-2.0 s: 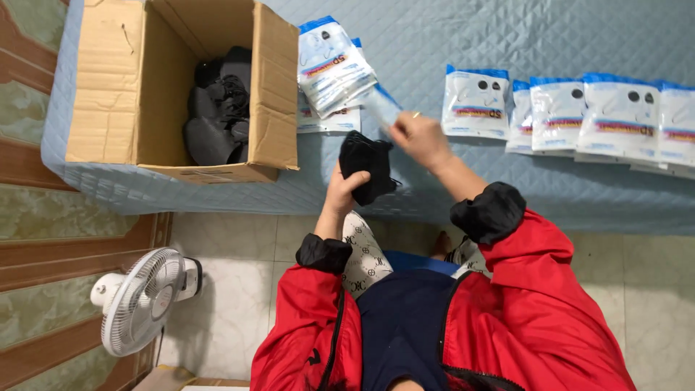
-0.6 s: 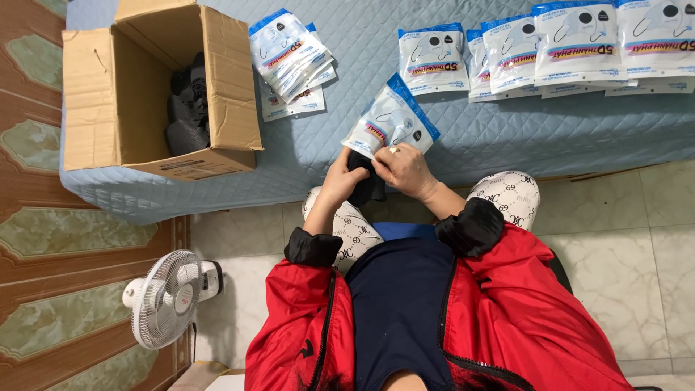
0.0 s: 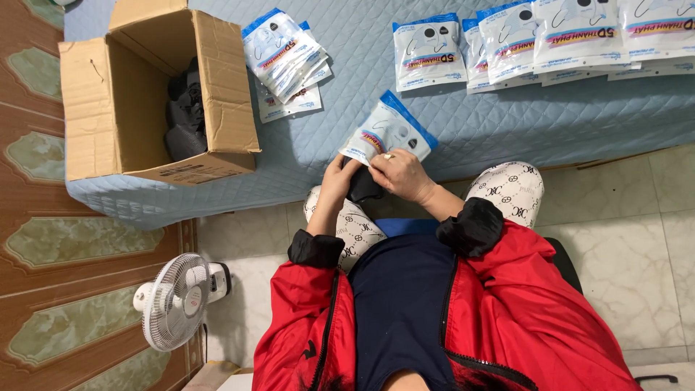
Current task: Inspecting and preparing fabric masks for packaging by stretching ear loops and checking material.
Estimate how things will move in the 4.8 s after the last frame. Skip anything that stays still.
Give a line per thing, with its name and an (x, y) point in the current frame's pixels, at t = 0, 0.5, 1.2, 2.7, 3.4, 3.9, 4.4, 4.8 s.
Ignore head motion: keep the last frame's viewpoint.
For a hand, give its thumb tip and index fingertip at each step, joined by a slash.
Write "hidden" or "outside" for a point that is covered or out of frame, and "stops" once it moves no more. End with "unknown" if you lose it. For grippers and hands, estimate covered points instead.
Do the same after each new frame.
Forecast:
white and blue plastic mask pouch: (389, 133) (382, 145) (387, 135) (456, 49) stops
thick stack of black masks: hidden hidden hidden hidden (202, 142) (195, 140) (193, 112) (321, 141)
left hand: (363, 156)/(360, 149) (372, 168)/(368, 152) (386, 157)/(380, 147) (172, 141)/(174, 121) (192, 154)/(188, 126) (185, 151)/(179, 134) (195, 124)/(180, 105) (321, 147)/(303, 124)
right hand: (368, 168)/(376, 167) (362, 183)/(367, 182) (377, 155)/(378, 147) (339, 123)/(342, 102) (337, 121)/(340, 100) (337, 121)/(340, 99) (337, 117)/(343, 98) (334, 152)/(327, 147)

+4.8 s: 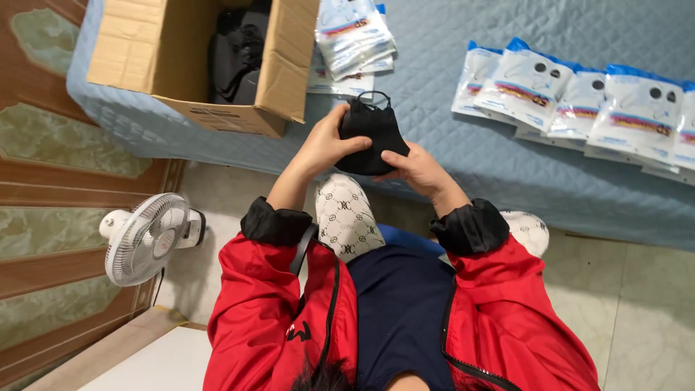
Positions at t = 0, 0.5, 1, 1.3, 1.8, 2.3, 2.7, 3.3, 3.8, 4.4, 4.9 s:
thick stack of black masks: (371, 137) (400, 149) (430, 180) (437, 194) (443, 196) (446, 196) (457, 195) (483, 192) (471, 190) (465, 195) (463, 201)
black fabric mask: hidden hidden hidden hidden hidden hidden (486, 184) (421, 138) (465, 146) stops
left hand: (372, 144)/(360, 114) (403, 159)/(383, 151) (419, 203)/(427, 180) (431, 226)/(444, 202) (426, 203)/(420, 173) (432, 201)/(419, 177) (414, 177)/(411, 177) (379, 138)/(376, 128) (416, 159)/(415, 142) (442, 196)/(437, 174) (431, 195)/(434, 195)
right hand: (380, 153)/(374, 145) (407, 161)/(395, 164) (458, 158)/(416, 160) (442, 188)/(432, 180) (459, 185)/(446, 174) (461, 188)/(439, 180) (466, 185)/(444, 177) (502, 183)/(474, 177) (501, 180)/(462, 178) (482, 186)/(454, 179) (483, 187)/(452, 181)

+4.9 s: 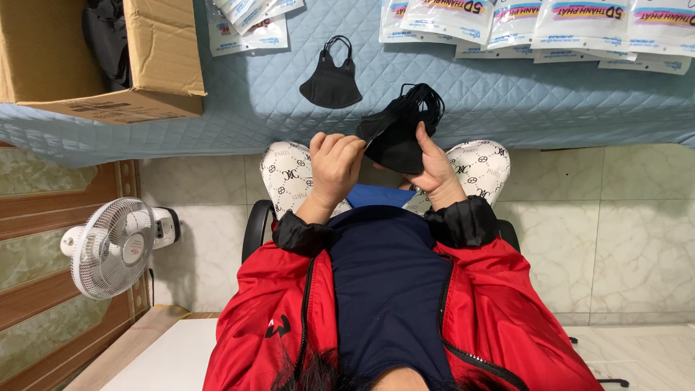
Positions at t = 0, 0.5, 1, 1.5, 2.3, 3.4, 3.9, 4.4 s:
thick stack of black masks: (402, 141) (421, 123) (423, 121) (427, 120) (421, 124) (412, 127) (407, 132) (406, 131)
black fabric mask: (382, 122) (332, 71) (325, 75) outside (329, 76) (338, 83) stops
left hand: (363, 143)/(364, 142) (302, 79)/(301, 72) (305, 90)/(299, 81) (257, 5)/outside (365, 101)/(364, 101) (369, 120)/(366, 94) (383, 132)/(365, 105) (380, 135)/(366, 113)
right hand: (419, 122)/(388, 122) (444, 113)/(413, 111) (446, 113)/(417, 111) (450, 112)/(421, 109) (441, 111)/(411, 120) (437, 124)/(416, 115) (425, 128)/(408, 119) (423, 128)/(409, 118)

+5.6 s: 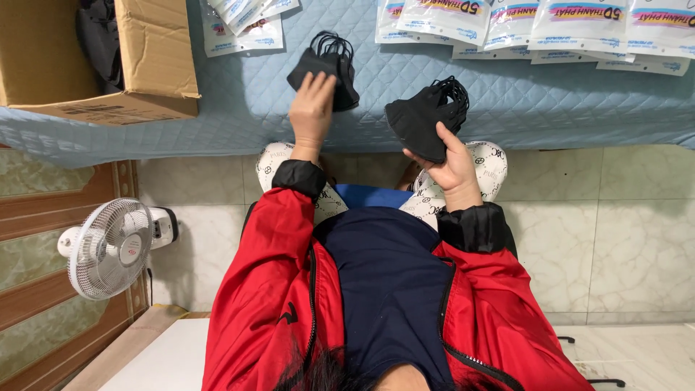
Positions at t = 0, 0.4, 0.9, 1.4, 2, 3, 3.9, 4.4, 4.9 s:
black fabric mask: (317, 72) (328, 77) (333, 83) (333, 83) (333, 83) (333, 83) hidden hidden hidden
black fabric mask: hidden hidden hidden hidden (386, 117) (323, 74) (329, 77) (330, 83) (330, 83)
left hand: (329, 87)/(333, 78) (344, 100)/(350, 95) (366, 106)/(360, 85) (389, 132)/(371, 102) (363, 122)/(362, 115) (335, 94)/(337, 91) (343, 102)/(344, 97) (389, 131)/(376, 96) (388, 134)/(378, 104)
right hand: (439, 125)/(423, 117) (435, 124)/(421, 123) (434, 124)/(419, 116) (426, 129)/(417, 118) (424, 125)/(416, 118) (439, 120)/(430, 120) (440, 123)/(422, 117) (425, 129)/(412, 119) (425, 133)/(416, 121)

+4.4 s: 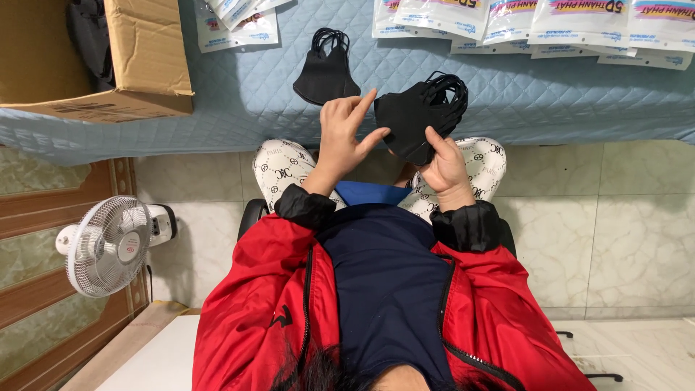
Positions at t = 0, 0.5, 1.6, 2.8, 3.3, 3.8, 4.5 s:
thick stack of black masks: (413, 122) (412, 124) (408, 128) (428, 119) (432, 115) (425, 117) (412, 122)
black fabric mask: hidden hidden hidden (367, 106) (314, 61) (327, 74) (334, 79)
left hand: (388, 128)/(375, 91) (387, 130)/(377, 99) (382, 132)/(374, 106) (344, 105)/(339, 114) (322, 78)/(320, 68) (343, 93)/(344, 91) (385, 117)/(380, 93)
right hand: (425, 125)/(411, 115) (425, 129)/(415, 117) (420, 134)/(414, 117) (433, 119)/(425, 114) (441, 127)/(433, 110) (437, 121)/(428, 114) (419, 132)/(412, 117)

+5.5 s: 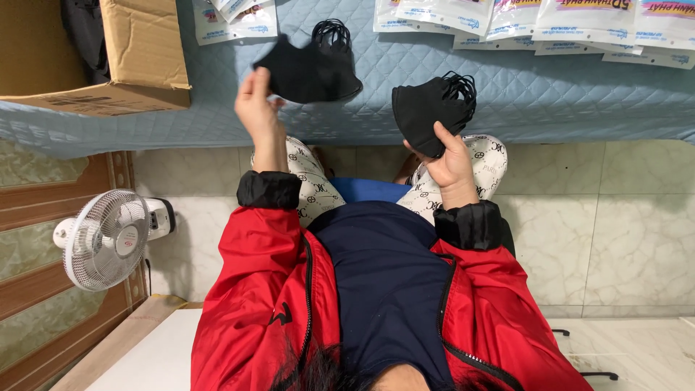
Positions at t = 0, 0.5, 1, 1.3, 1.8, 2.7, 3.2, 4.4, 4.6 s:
thick stack of black masks: (428, 115) (428, 116) (423, 117) (418, 116) (416, 119) (421, 119) (420, 117) (417, 118) (419, 129)
black fabric mask: (291, 72) (320, 58) (329, 67) (324, 66) (324, 66) (324, 66) hidden hidden hidden
black fabric mask: hidden hidden hidden hidden hidden (369, 72) (332, 70) stops
left hand: (263, 70)/(264, 70) (332, 73)/(332, 63) (361, 89)/(350, 80) (369, 92)/(366, 79) (389, 113)/(384, 88) (338, 77)/(329, 74) (307, 80)/(302, 78) (387, 122)/(379, 89) (383, 117)/(387, 108)
right hand: (437, 124)/(433, 107) (438, 127)/(431, 112) (440, 125)/(426, 114) (434, 126)/(422, 113) (426, 128)/(419, 114) (431, 130)/(427, 112) (430, 130)/(427, 115) (420, 131)/(419, 117) (422, 131)/(419, 119)

